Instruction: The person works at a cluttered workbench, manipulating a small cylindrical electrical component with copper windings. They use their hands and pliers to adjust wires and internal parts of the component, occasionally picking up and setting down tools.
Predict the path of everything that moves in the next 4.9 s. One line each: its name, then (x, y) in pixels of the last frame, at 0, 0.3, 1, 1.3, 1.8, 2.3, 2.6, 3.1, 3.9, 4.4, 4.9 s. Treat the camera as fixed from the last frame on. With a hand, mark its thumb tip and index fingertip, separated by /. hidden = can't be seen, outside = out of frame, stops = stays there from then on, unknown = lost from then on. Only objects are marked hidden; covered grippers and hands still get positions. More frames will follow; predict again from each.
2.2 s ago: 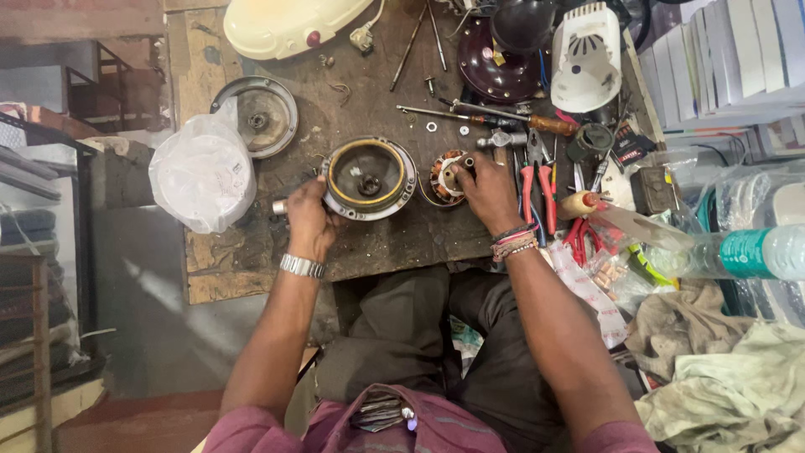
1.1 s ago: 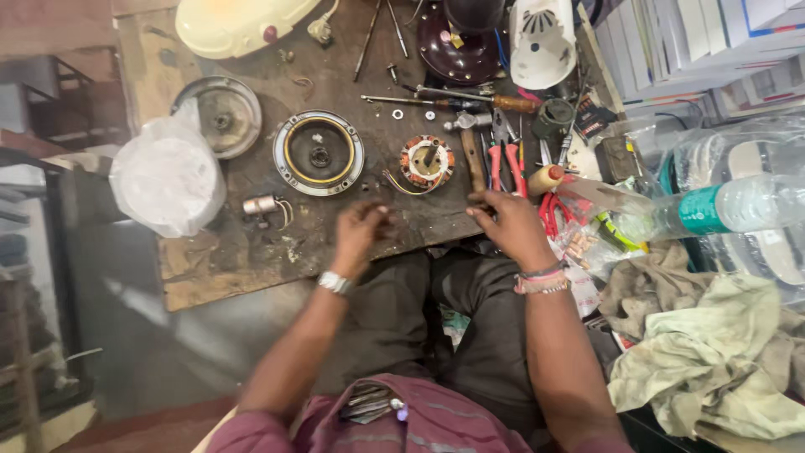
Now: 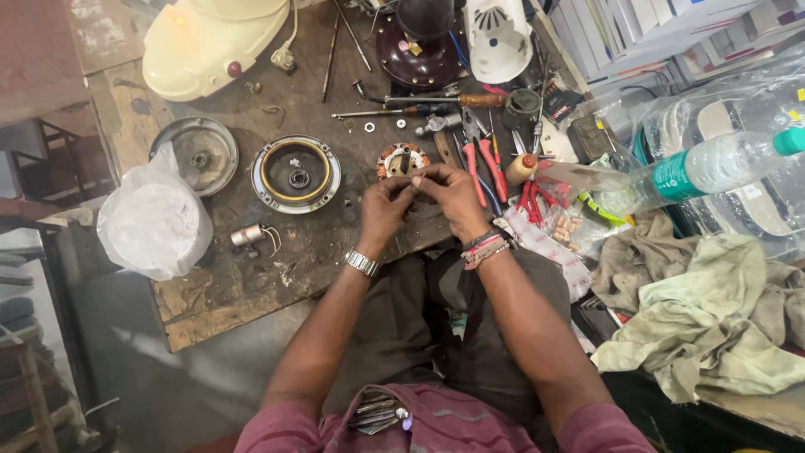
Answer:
copper-wound stator with shaft: (402, 166) (402, 168) (401, 170) (399, 170) (400, 169) (404, 186) (406, 179) (407, 175) (406, 176) (403, 173) (399, 176)
left hand: (415, 187)/(417, 183) (414, 194)/(415, 189) (410, 192)/(413, 189) (406, 192)/(408, 188) (404, 197)/(404, 189) (403, 209)/(405, 204) (405, 216)/(410, 202) (402, 205)/(401, 195) (402, 204)/(401, 194) (397, 195)/(397, 186) (369, 166)/(366, 152)
right hand: (417, 183)/(416, 176) (448, 155)/(443, 156) (414, 187)/(412, 182) (418, 188)/(414, 168) (419, 199)/(423, 191) (423, 212)/(421, 209) (415, 204)/(415, 208) (418, 209)/(419, 204) (415, 205)/(418, 200) (421, 199)/(423, 188) (439, 173)/(441, 162)

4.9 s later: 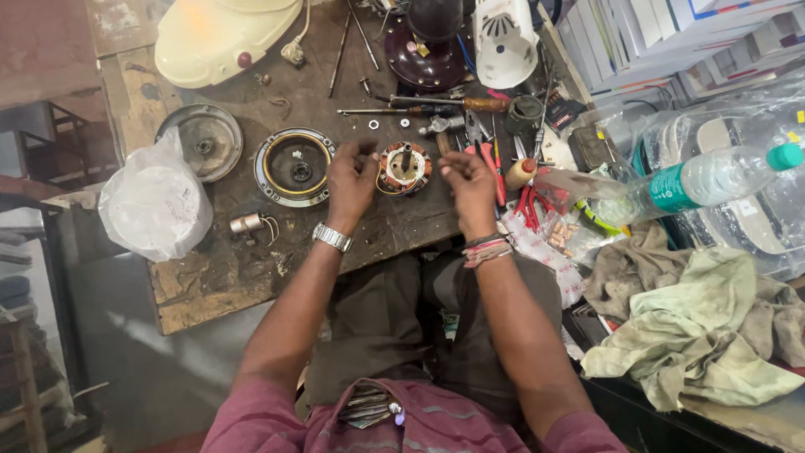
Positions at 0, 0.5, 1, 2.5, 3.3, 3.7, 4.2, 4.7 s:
left hand: (375, 156)/(373, 142) (408, 173)/(407, 171) (405, 191)/(409, 177) (419, 196)/(383, 152) stops
right hand: (443, 169)/(446, 157) (409, 201)/(408, 178) (413, 202)/(412, 189) (425, 187)/(429, 179) (427, 178)/(428, 174) (423, 179)/(428, 171) (420, 183)/(423, 172) (419, 184)/(421, 173)

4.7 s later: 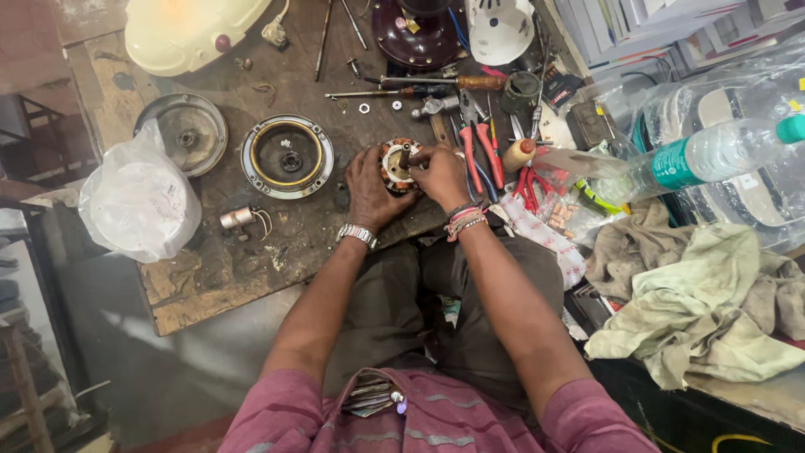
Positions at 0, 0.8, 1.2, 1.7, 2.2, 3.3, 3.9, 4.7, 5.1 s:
right hand: (412, 173)/(415, 161) (405, 180)/(424, 172) (412, 172)/(418, 162) (414, 172)/(416, 162) (413, 172)/(422, 165) (409, 171)/(417, 166) (416, 189)/(416, 167) (414, 176)/(409, 171) (415, 174)/(426, 164)

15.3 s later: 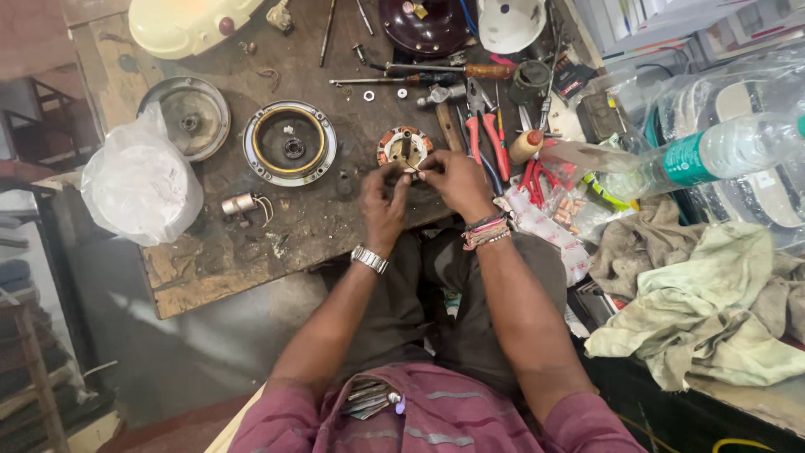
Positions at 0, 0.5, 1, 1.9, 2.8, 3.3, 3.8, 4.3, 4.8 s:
left hand: (406, 179)/(394, 164) (408, 165)/(408, 157) (412, 162)/(413, 158) (416, 167)/(418, 168) (417, 165)/(418, 155) (419, 165)/(419, 155) (417, 167)/(419, 161) stops
right hand: (421, 176)/(426, 168) (421, 169)/(421, 152) (419, 157)/(416, 152) (421, 162)/(422, 157) (429, 161)/(428, 153) (437, 166)/(441, 144) (432, 169)/(425, 159) (439, 161)/(436, 164) (430, 168)/(433, 164)

